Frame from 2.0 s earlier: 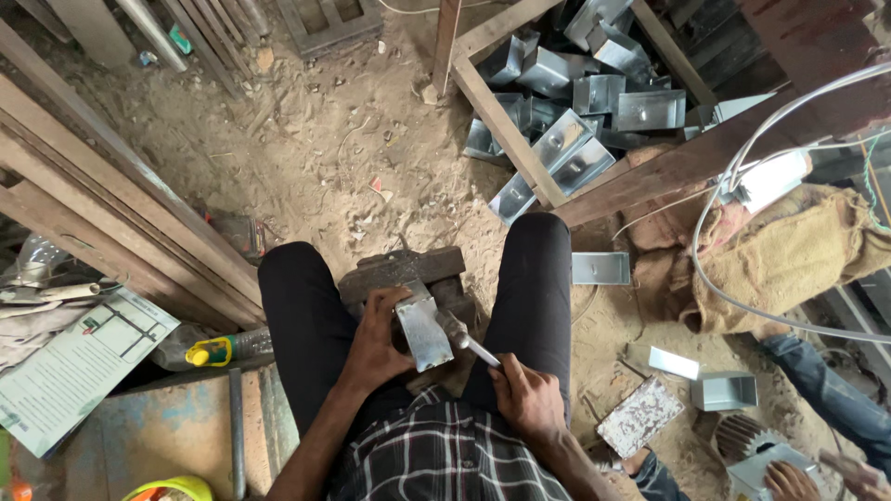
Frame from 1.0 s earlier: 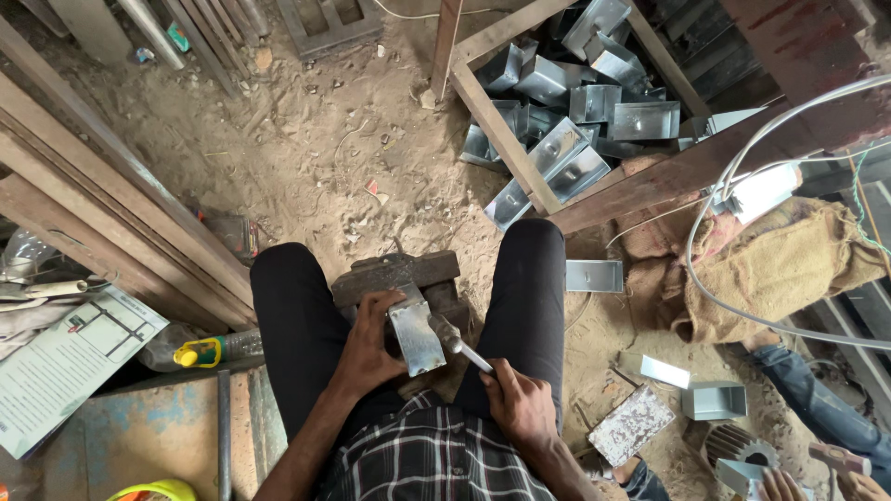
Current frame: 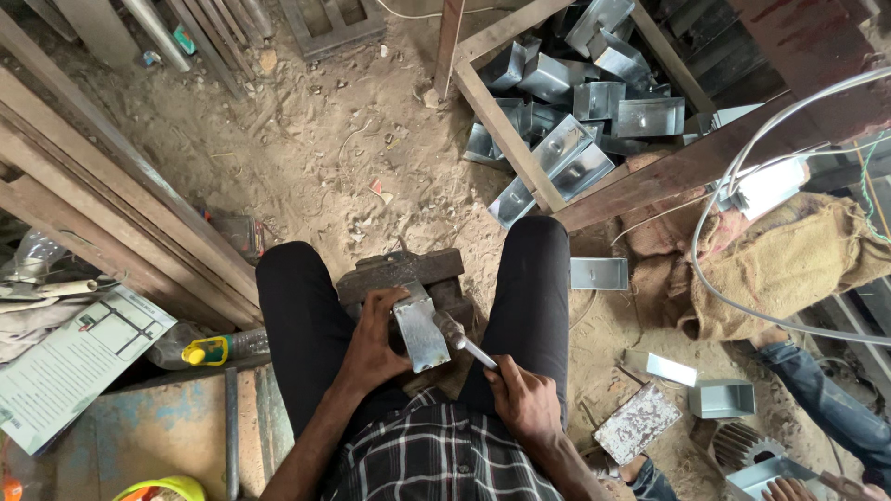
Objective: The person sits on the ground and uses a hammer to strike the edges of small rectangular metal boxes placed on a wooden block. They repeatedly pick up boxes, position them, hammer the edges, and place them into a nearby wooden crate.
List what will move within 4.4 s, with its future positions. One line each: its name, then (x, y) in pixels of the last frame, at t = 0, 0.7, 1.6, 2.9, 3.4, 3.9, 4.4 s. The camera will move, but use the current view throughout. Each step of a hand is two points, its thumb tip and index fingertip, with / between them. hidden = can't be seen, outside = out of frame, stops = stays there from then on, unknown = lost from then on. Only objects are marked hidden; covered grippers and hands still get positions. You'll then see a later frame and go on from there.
ball-peen hammer: (469, 347) (481, 333) (494, 334) (457, 391) (465, 399) (503, 384) (498, 333)
right hand: (488, 370)/(496, 366) (498, 358)/(503, 361) (505, 358)/(501, 359) (483, 413)/(498, 414) (501, 424)/(516, 428) (521, 412)/(524, 408) (513, 373)/(517, 364)

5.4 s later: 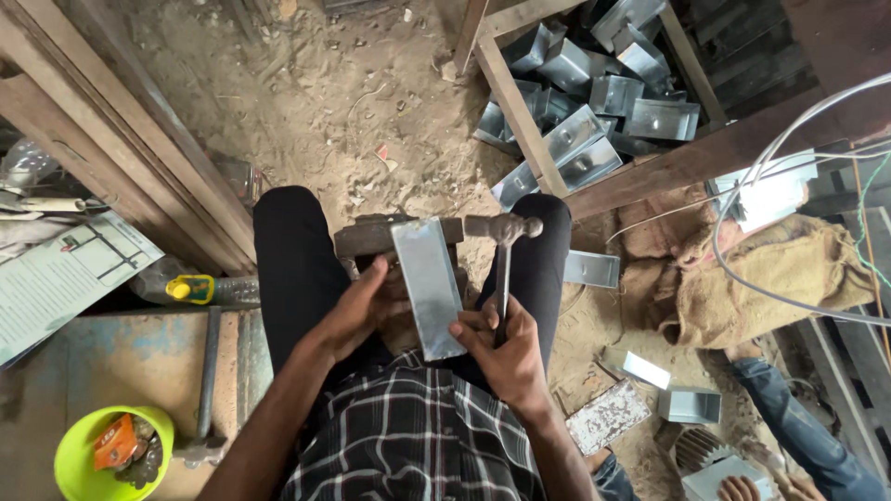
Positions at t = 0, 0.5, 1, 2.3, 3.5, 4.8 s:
ball-peen hammer: (503, 264) (575, 280) (523, 293) (492, 264) (422, 272) (440, 265)
rectangular sheet-metal box: (429, 288) (422, 306) (413, 267) (407, 246) (403, 257) (403, 257)
left hand: (393, 262)/(406, 256) (376, 268)/(440, 269) (416, 285)/(376, 226) (413, 297)/(374, 235) (419, 295)/(372, 218) (421, 294)/(374, 219)
right hand: (455, 323)/(487, 321) (592, 324)/(554, 336) (533, 324)/(512, 350) (502, 314)/(513, 300) (441, 309)/(450, 308) (444, 303)/(454, 289)

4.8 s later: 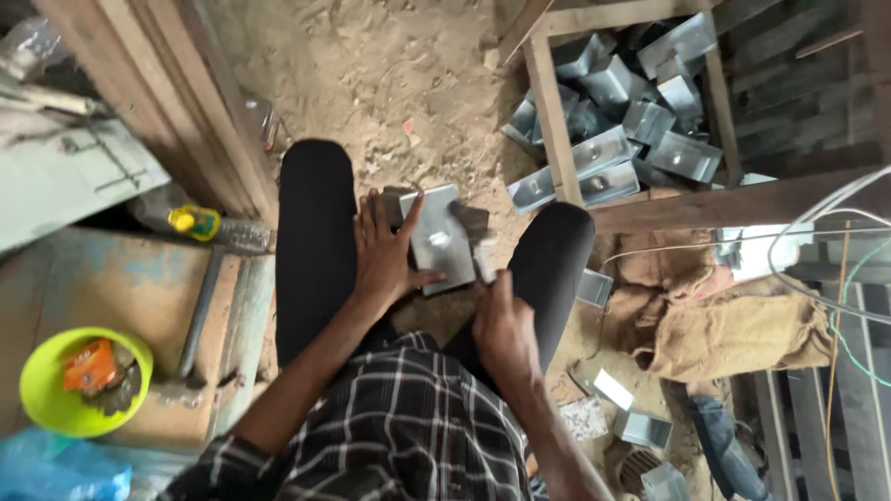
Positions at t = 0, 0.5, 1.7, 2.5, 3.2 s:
ball-peen hammer: (482, 256) (456, 260) (485, 264) (526, 277) (471, 266)
rectangular sheet-metal box: (437, 239) (437, 241) (438, 241) (411, 237) (378, 234)
left hand: (445, 279)/(418, 196) (443, 285)/(420, 200) (447, 285)/(426, 201) (460, 251)/(440, 229) (404, 275)/(411, 270)
right hand: (479, 294)/(490, 283) (474, 298)/(482, 298) (492, 301)/(499, 306) (527, 317)/(513, 317) (477, 282)/(487, 263)

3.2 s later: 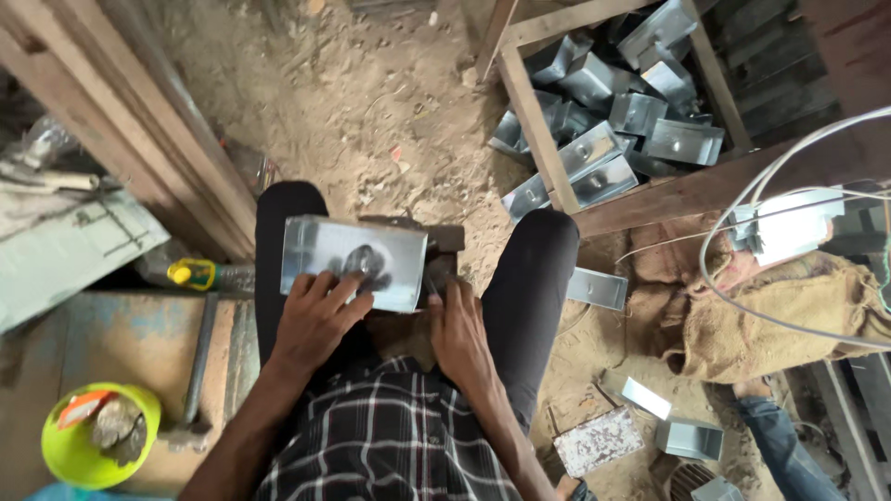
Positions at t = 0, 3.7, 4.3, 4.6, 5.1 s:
ball-peen hammer: (432, 285) hidden (473, 374) (473, 374) (453, 288)
rectangular sheet-metal box: (355, 263) (653, 106) stops
rectangular sheet-metal box: (596, 288) (669, 322) (469, 257) (378, 251) (375, 264)
left hand: (357, 303)/(363, 297) (343, 261)/(313, 229) (426, 250)/(450, 246) (331, 230)/(404, 235) (393, 267)/(375, 236)
right hand: (437, 301)/(449, 281) (658, 360)/(650, 344) (481, 326)/(480, 301) (426, 329)/(442, 302) (458, 316)/(460, 306)

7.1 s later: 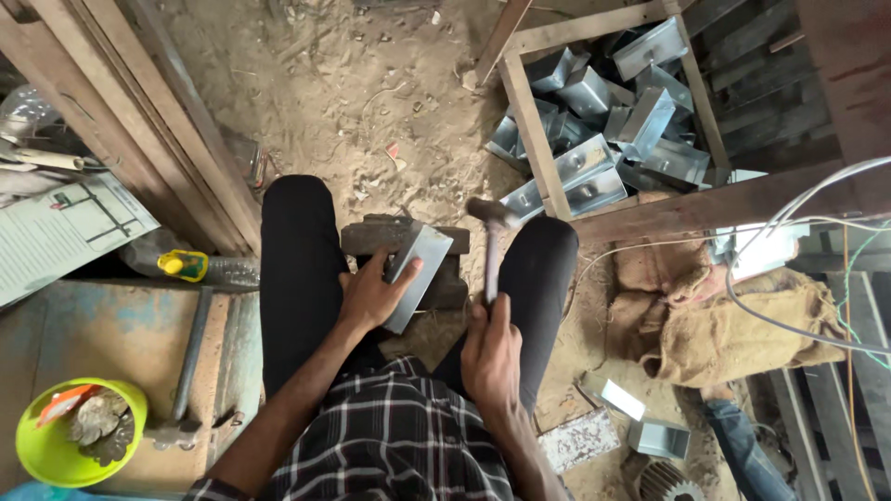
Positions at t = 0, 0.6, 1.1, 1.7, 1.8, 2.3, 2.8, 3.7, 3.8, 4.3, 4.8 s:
ball-peen hammer: (491, 253) (500, 312) (492, 350) (464, 312) (468, 311) (509, 303) (489, 295) (469, 270) (488, 259) (492, 256) (480, 252)
rectangular sheet-metal box: (415, 276) (416, 271) (420, 279) (425, 281) (424, 280) (435, 294) (414, 262) (423, 256) stops
left hand: (418, 265)/(394, 248) (421, 297)/(382, 234) (422, 313)/(404, 241) (426, 314)/(410, 243) (424, 315)/(408, 243) (423, 325)/(409, 258) (427, 287)/(400, 255) stops
right hand: (478, 308)/(486, 301) (492, 360)/(486, 356) (491, 384)/(490, 384) (475, 358)/(480, 358) (470, 350)/(476, 354) (503, 352)/(493, 355) (496, 335)/(494, 344) (481, 310)/(485, 317) (495, 307)/(495, 314) (490, 310)/(498, 307) (475, 298)/(481, 302)

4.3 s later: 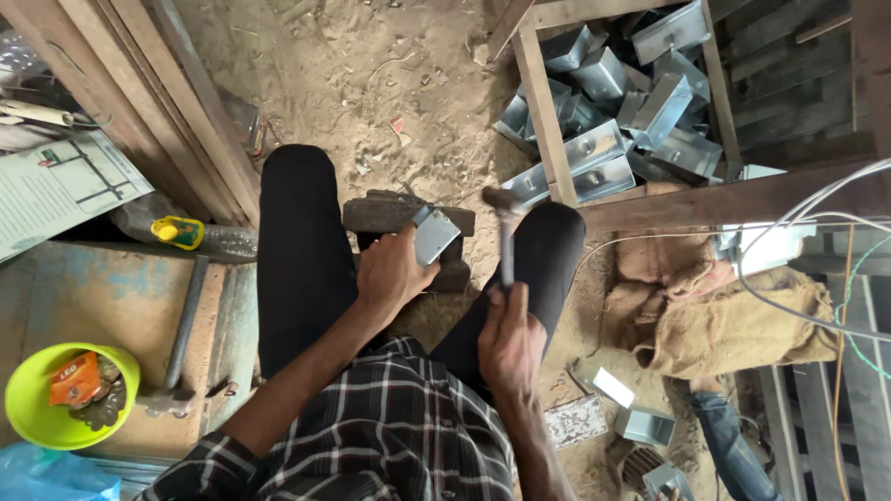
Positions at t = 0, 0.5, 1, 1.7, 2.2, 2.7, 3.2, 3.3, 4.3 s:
ball-peen hammer: (505, 242) (495, 235) (515, 256) (499, 255) (466, 239) (460, 245) (529, 269) (497, 256) (530, 253)
rectangular sheet-metal box: (432, 238) (428, 238) (413, 256) (405, 229) (408, 234) (419, 239) stops
left hand: (436, 268)/(410, 234) (434, 266)/(408, 233) (424, 239)/(413, 233) (389, 249)/(419, 264) (431, 267)/(443, 307) (435, 265)/(404, 219) (433, 275)/(387, 229) stops
right hand: (497, 296)/(505, 294) (482, 283)/(487, 288) (506, 304)/(502, 308) (496, 298)/(495, 304) (463, 284)/(475, 282) (464, 291)/(474, 287) (496, 294)/(496, 292) (475, 287)/(480, 283) (497, 302)/(496, 301)

